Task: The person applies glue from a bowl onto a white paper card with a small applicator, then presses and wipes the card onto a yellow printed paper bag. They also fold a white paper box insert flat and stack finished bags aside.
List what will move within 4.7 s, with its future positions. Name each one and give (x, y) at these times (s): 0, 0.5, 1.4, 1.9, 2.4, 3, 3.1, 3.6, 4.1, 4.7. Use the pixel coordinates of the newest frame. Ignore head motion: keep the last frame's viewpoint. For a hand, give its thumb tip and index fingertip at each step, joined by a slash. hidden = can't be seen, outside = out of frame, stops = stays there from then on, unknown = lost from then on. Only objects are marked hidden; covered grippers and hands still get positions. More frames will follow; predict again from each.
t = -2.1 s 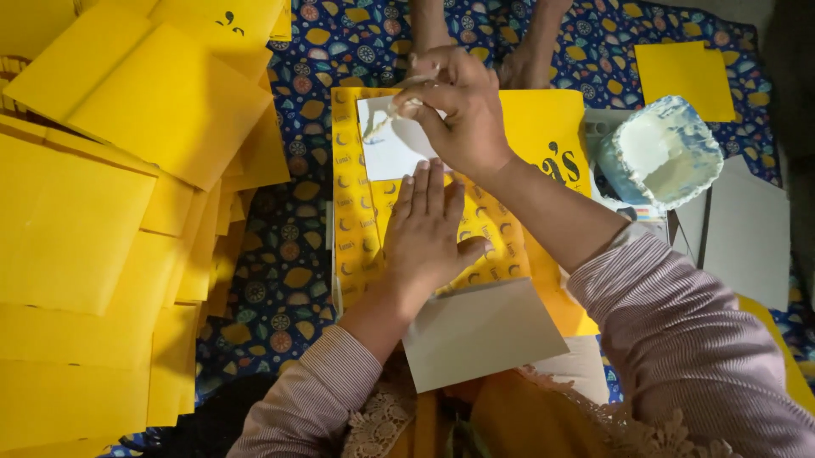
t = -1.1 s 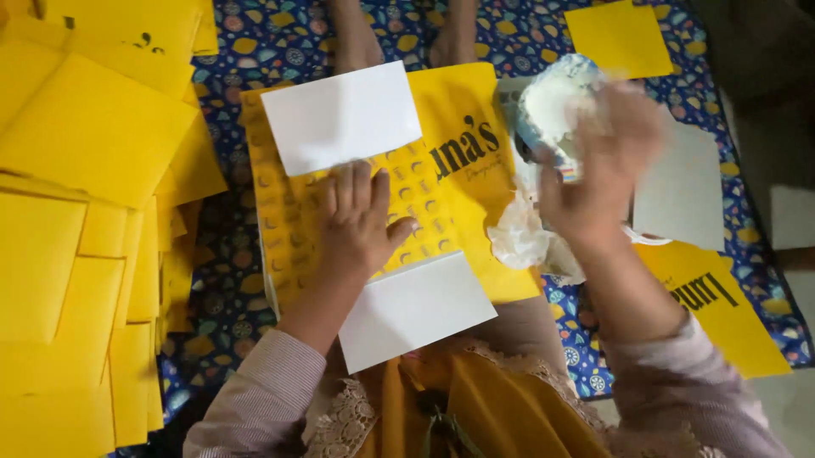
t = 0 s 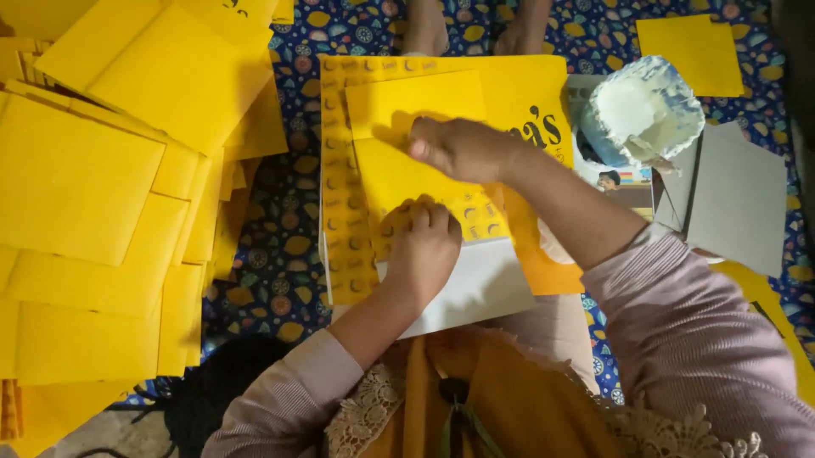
large crumpled white tissue: (553, 242) (553, 242) (558, 230) (472, 147) (456, 193) (453, 188) (437, 193) (504, 144) (491, 146) (429, 190)
left hand: (452, 228)/(444, 214) (410, 185)/(401, 140) (413, 189)/(402, 137) (414, 193)/(395, 131) (406, 165)/(393, 130) (407, 163)/(394, 131) (409, 166)/(392, 132) (410, 183)/(393, 126) (409, 181)/(391, 119) (404, 153)/(382, 115)
right hand: (410, 141)/(416, 145) (422, 201)/(414, 141) (569, 243)/(562, 222) (437, 187)/(438, 142) (423, 266)/(416, 198) (433, 267)/(415, 209) (409, 274)/(392, 216) (469, 201)/(472, 143) (448, 213)/(451, 148) (412, 279)/(386, 218)

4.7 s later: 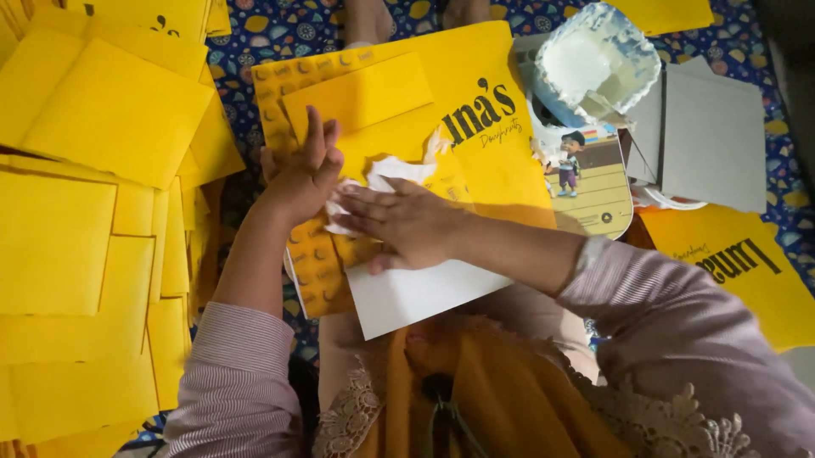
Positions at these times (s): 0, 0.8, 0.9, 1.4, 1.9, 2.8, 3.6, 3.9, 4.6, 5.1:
yellow paper insert with white flaps: (385, 184) (381, 179) (378, 181) (370, 182) (377, 172) (349, 113) (339, 127) stops
small glue applicator stick: (607, 112) (607, 112) (607, 112) (607, 112) (607, 112) (607, 112) (639, 77) (641, 93) (464, 160) (481, 215)
large crumpled white tissue: (385, 178) (506, 155) (514, 167) (524, 171) (531, 175) (535, 180) (519, 201) stops
left hand: (339, 148)/(316, 111) (362, 190)/(328, 115) (363, 195)/(332, 120) (324, 156)/(277, 135) (335, 152)/(279, 121) (515, 265)/(543, 218) (402, 214)/(402, 178) (410, 231)/(393, 175) (409, 233)/(388, 176) (407, 229)/(387, 176)
right hand: (374, 274)/(341, 217) (520, 164)/(530, 147) (519, 179)/(535, 161) (533, 179)/(540, 153) (528, 182)/(545, 159) (573, 186)/(622, 142) (681, 67)/(678, 64) (672, 95)/(670, 93) (477, 164)/(476, 159) (504, 216)/(498, 212)

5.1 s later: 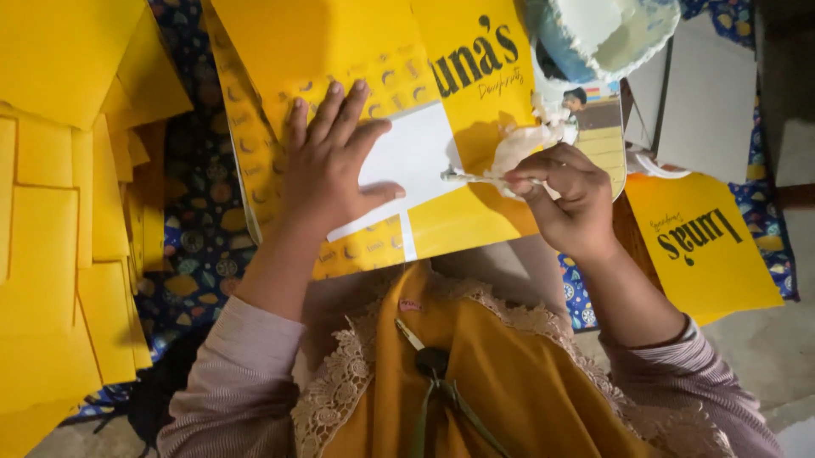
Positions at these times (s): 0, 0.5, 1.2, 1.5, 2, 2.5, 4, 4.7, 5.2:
yellow paper insert with white flaps: (334, 64) (348, 83) (347, 91) (342, 81) stops
small glue applicator stick: (492, 179) (460, 203) (383, 227) (361, 173) (366, 202) (393, 236) (487, 112) (495, 189) (431, 212)
left hand: (403, 188)/(386, 125) (353, 163)/(361, 119) (348, 101)/(362, 95) (331, 87)/(362, 86) (357, 119)/(360, 83) (353, 161)/(363, 87) (341, 159)/(354, 90) stops
right hand: (516, 183)/(512, 178) (478, 213)/(478, 207) (391, 238)/(386, 234) (379, 181)/(356, 177) (389, 215)/(371, 214) (421, 250)/(409, 247) (508, 115)/(506, 115) (527, 203)/(519, 198) (464, 231)/(449, 227)

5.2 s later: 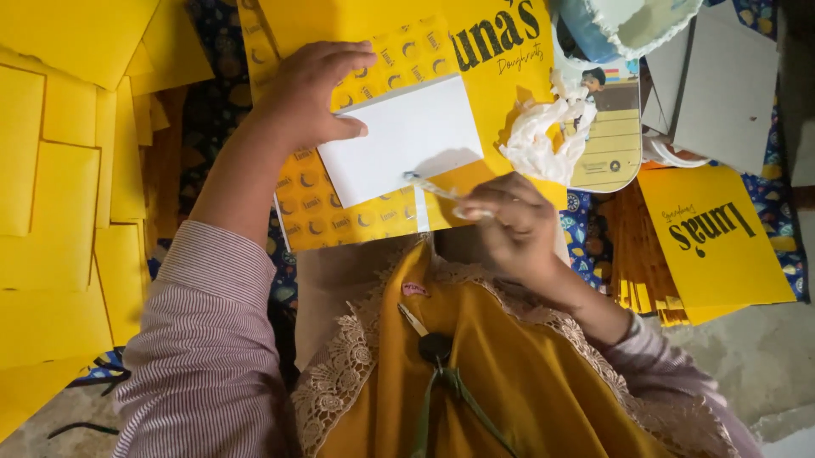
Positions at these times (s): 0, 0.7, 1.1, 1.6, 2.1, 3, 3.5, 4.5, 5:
small glue applicator stick: (443, 192) (363, 165) (442, 190) (642, 37) (488, 176) (509, 142) (491, 158) (664, 52) (664, 52)
left hand: (354, 131)/(369, 58) (360, 137)/(373, 62) (362, 136)/(376, 65) (364, 116)/(368, 61) (369, 132)/(368, 61) (368, 133)/(371, 63) (367, 134)/(369, 63) (367, 125)/(369, 66) (369, 123)/(369, 65)
right hand: (477, 209)/(462, 204) (390, 190)/(384, 178) (485, 206)/(475, 206) (642, 61)/(646, 40) (529, 187)/(522, 194) (560, 139)/(554, 150) (529, 147)/(511, 164) (693, 121)/(703, 112) (586, 93)/(606, 81)

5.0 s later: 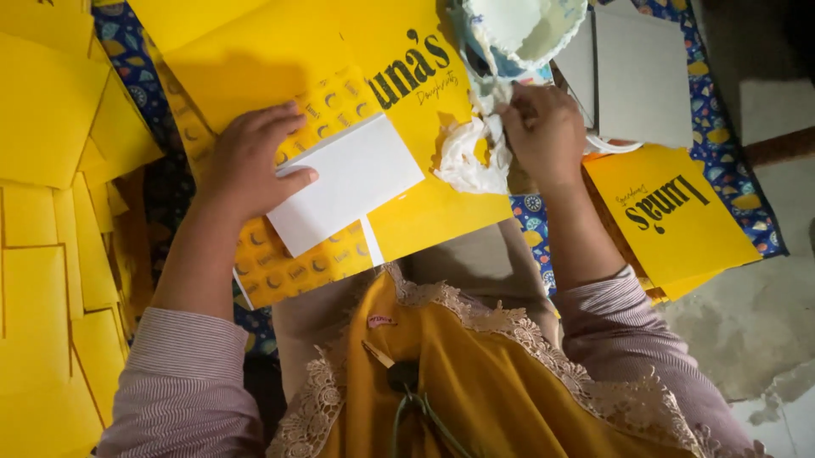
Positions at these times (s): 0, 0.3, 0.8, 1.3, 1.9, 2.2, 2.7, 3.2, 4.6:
yellow paper insert with white flaps: (278, 87) (278, 87) (278, 87) (278, 87) (278, 87) (278, 87) (280, 96) (252, 64) (256, 55)
small white tissue wad: (499, 94) (562, 86) (502, 94) (492, 104) (417, 200) (392, 235) (376, 245) hidden hidden
left hand: (309, 172)/(298, 119) (310, 173)/(299, 120) (308, 172)/(299, 118) (306, 164)/(298, 120) (295, 154)/(297, 119) (285, 152)/(292, 121) (259, 111)/(258, 64) (247, 19)/(250, 53) (286, 165)/(253, 31)
right hand: (506, 105)/(521, 91) (560, 92)/(570, 81) (503, 109)/(503, 96) (492, 112)/(497, 98) (428, 204)/(424, 198) (409, 230)/(402, 227) (381, 253)/(371, 236) (311, 210)/(302, 132) (282, 148)/(274, 89)

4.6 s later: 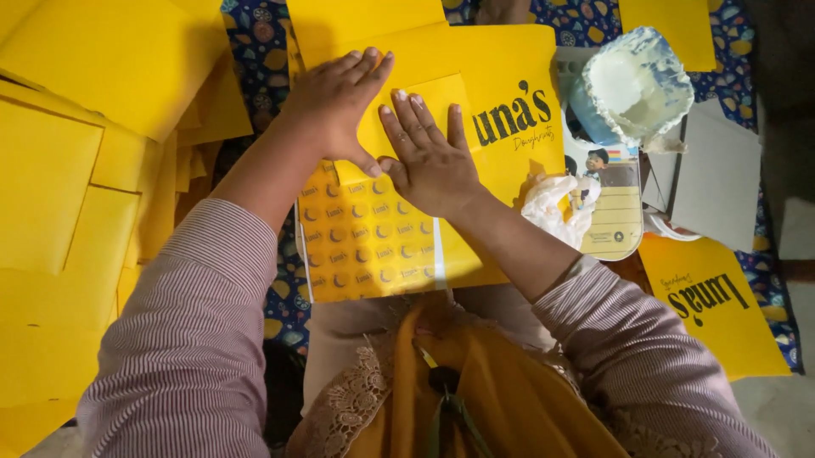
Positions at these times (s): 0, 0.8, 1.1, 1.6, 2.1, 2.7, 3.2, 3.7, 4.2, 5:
yellow paper insert with white flaps: (388, 79) (396, 85) (395, 78) (391, 101) (396, 100) (385, 88) (390, 89) (389, 80) (391, 72) (399, 65)
large crumpled white tissue: (560, 209) (560, 209) (560, 209) (560, 209) (560, 209) (556, 174) (447, 89) (397, 95) (413, 101) (494, 93)
small white tissue wad: hidden (514, 259) (514, 259) (523, 264) (487, 262) (510, 254) stops
left hand: (372, 178)/(386, 57) (392, 164)/(398, 142) (396, 153)/(377, 109) (394, 158)/(372, 114) (397, 159)/(372, 115) (398, 166)/(379, 139) (398, 174)/(378, 146) (389, 182)/(376, 161) (423, 208)/(391, 159) (432, 227)/(402, 172)
right hand: (382, 164)/(391, 110) (408, 157)/(428, 100) (410, 159)/(433, 100) (519, 273)/(509, 252) (485, 265)/(478, 257) (550, 193)/(540, 170) (424, 156)/(430, 95) (389, 176)/(383, 109) (421, 167)/(402, 114) (464, 170)/(472, 98)

